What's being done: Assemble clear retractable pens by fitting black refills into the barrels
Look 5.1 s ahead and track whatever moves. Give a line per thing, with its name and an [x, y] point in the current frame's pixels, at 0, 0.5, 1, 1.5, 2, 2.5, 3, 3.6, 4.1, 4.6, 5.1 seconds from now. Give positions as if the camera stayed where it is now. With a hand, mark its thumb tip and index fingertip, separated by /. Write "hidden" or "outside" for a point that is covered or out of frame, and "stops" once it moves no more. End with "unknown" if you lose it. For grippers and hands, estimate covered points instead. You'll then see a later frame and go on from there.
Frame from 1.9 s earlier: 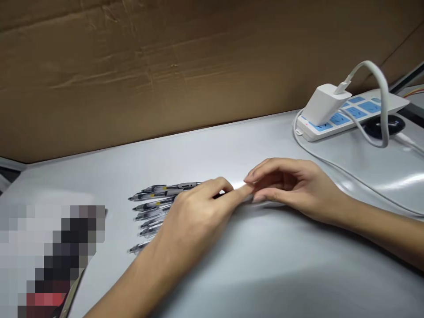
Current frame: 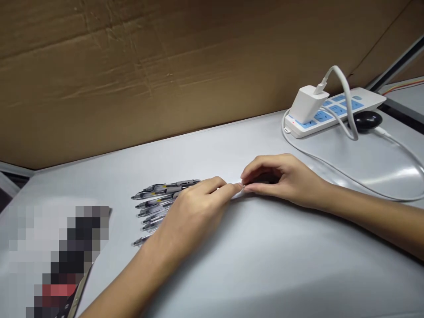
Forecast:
clear pen with dark grip and yellow label: [240, 191] [240, 189] [242, 194] [211, 224] [172, 262] [216, 240] [225, 243] [242, 238] [235, 241] [231, 240] [230, 234]
left hand: [223, 194]/[240, 190] [222, 195]/[242, 190] [221, 197]/[248, 181] [241, 218]/[280, 191] [165, 260]/[169, 242] [203, 252]/[212, 251] [211, 255]/[219, 251] [228, 254]/[236, 238] [220, 258]/[234, 240] [218, 260]/[229, 241] [217, 260]/[228, 244]
right hand: [247, 194]/[243, 185] [247, 192]/[246, 187] [246, 195]/[242, 195] [251, 198]/[242, 204] [249, 199]/[232, 198] [245, 230]/[241, 236] [246, 236]/[239, 242] [246, 257]/[235, 240] [240, 247]/[235, 241] [240, 244]/[238, 239] [243, 248]/[239, 231]

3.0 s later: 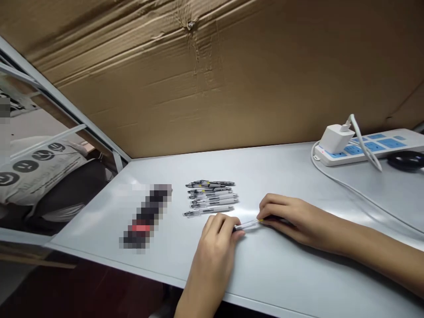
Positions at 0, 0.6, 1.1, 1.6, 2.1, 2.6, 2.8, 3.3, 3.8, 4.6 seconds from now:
clear pen with dark grip and yellow label: [248, 225] [263, 228] [257, 225] [254, 222] [254, 217] [252, 220] [251, 219] [244, 212] [255, 231] [233, 173]
left hand: [236, 230]/[242, 230] [248, 236]/[257, 226] [243, 234]/[255, 225] [242, 230]/[252, 221] [241, 228]/[251, 220] [241, 228]/[250, 221] [240, 227]/[249, 221] [233, 221]/[237, 218] [235, 253]/[231, 246] [181, 226]/[188, 212]
right hand: [265, 221]/[259, 227] [263, 235]/[256, 225] [260, 224]/[256, 224] [260, 222]/[259, 225] [262, 226]/[260, 220] [264, 217]/[263, 224] [264, 221]/[260, 218] [267, 204]/[255, 204] [269, 218]/[262, 219] [241, 175]/[247, 177]

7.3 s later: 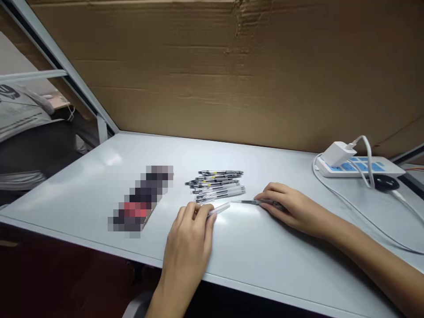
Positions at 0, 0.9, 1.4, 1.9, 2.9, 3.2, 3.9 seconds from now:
clear retractable pen barrel: [217, 210] [191, 222] [203, 221] [225, 237] [221, 240] stops
black ink refill: [250, 202] [232, 209] [228, 205] [228, 205] [228, 207] stops
white pen grip tip: [266, 202] [265, 197] [264, 193] [270, 192] [263, 179] stops
small metal spring: hidden [257, 199] [257, 199] [257, 199] [246, 200] [247, 202] [246, 204]
left hand: [210, 214]/[213, 211] [213, 217]/[222, 206] [212, 221]/[208, 195] [221, 242]/[224, 238] [209, 213]/[213, 205] [215, 213]/[224, 212] [207, 212]/[219, 213]
right hand: [266, 203]/[253, 203] [273, 197]/[258, 198] [274, 193]/[271, 192] [268, 200]/[261, 194] [263, 211]/[247, 203] [265, 213]/[245, 210] [257, 210]/[248, 209]

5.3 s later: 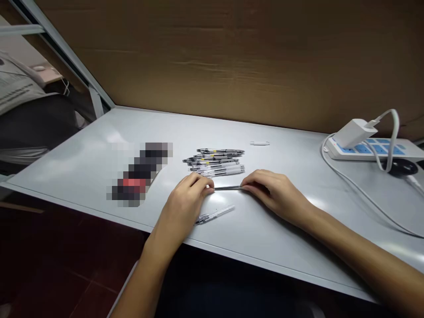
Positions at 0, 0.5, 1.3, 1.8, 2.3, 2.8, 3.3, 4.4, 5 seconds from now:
clear retractable pen barrel: [216, 215] [216, 215] [216, 215] [216, 215] [216, 215] [216, 215] [216, 215] [223, 199] [231, 201]
black ink refill: [227, 188] [239, 170] [237, 171] [243, 176] [245, 174] [247, 180] [239, 182] [252, 191] [249, 200]
white pen grip tip: [260, 143] [260, 143] [259, 147] [253, 177] [256, 173] [256, 180] [256, 184] hidden hidden
left hand: [208, 187]/[213, 192] [230, 175]/[238, 174] [233, 171]/[235, 174] [235, 177]/[238, 183] [233, 179]/[240, 183] [233, 184]/[243, 186] [234, 182]/[250, 166] [236, 217]/[232, 201] [221, 203]/[228, 205]
right hand: [245, 187]/[242, 190] [244, 169]/[248, 170] [259, 147]/[255, 148] [260, 183]/[250, 179] [267, 180]/[254, 176] [264, 185]/[251, 182] [257, 191]/[247, 184] [260, 195]/[254, 196] [258, 202]/[254, 206]

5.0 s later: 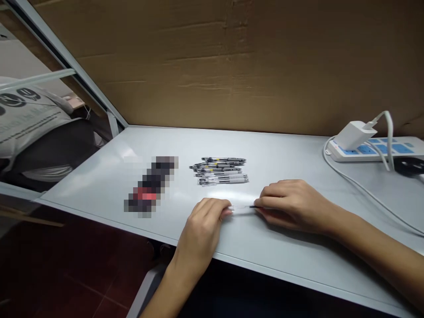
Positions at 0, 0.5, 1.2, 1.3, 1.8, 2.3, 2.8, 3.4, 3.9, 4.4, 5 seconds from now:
clear retractable pen barrel: [237, 208] [233, 202] [237, 220] [242, 218] [236, 214] [241, 212] [242, 214] [224, 205] [217, 142] [217, 148] [216, 154]
left hand: [226, 210]/[233, 212] [225, 207]/[229, 207] [235, 224]/[245, 218] [232, 223]/[247, 215] [231, 215]/[238, 205] [230, 217]/[242, 211] [230, 219]/[238, 215] [192, 225]/[209, 212] [194, 203]/[191, 183] [187, 196]/[174, 170] [210, 194]/[218, 181]
right hand: [262, 209]/[259, 213] [262, 204]/[256, 207] [249, 220]/[247, 220] [248, 217]/[249, 218] [249, 214]/[252, 218] [252, 212]/[252, 208] [245, 220]/[244, 217] [243, 205]/[230, 203] [231, 151]/[226, 152] [221, 180]/[214, 180] [227, 148]/[218, 151]

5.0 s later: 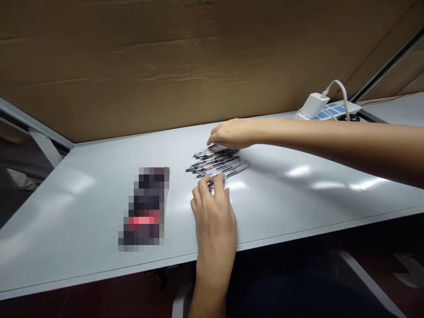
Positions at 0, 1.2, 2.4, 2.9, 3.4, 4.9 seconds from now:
clear retractable pen barrel: [225, 177] [242, 189] [216, 184] [229, 186] [223, 181] [226, 180]
black ink refill: hidden hidden [233, 168] [255, 173] [265, 156] [258, 167]
white pen grip tip: hidden [277, 162] [276, 149] [276, 140] stops
left hand: [221, 190]/[224, 175] [233, 194]/[239, 207] [216, 188]/[220, 186] [221, 193]/[232, 181] [219, 187]/[223, 178] [202, 187]/[216, 205]
right hand: [218, 140]/[209, 146] [262, 181]/[256, 179] [270, 150]/[265, 153] [266, 171]/[255, 169] [272, 155]/[265, 161] [293, 121]/[286, 119]

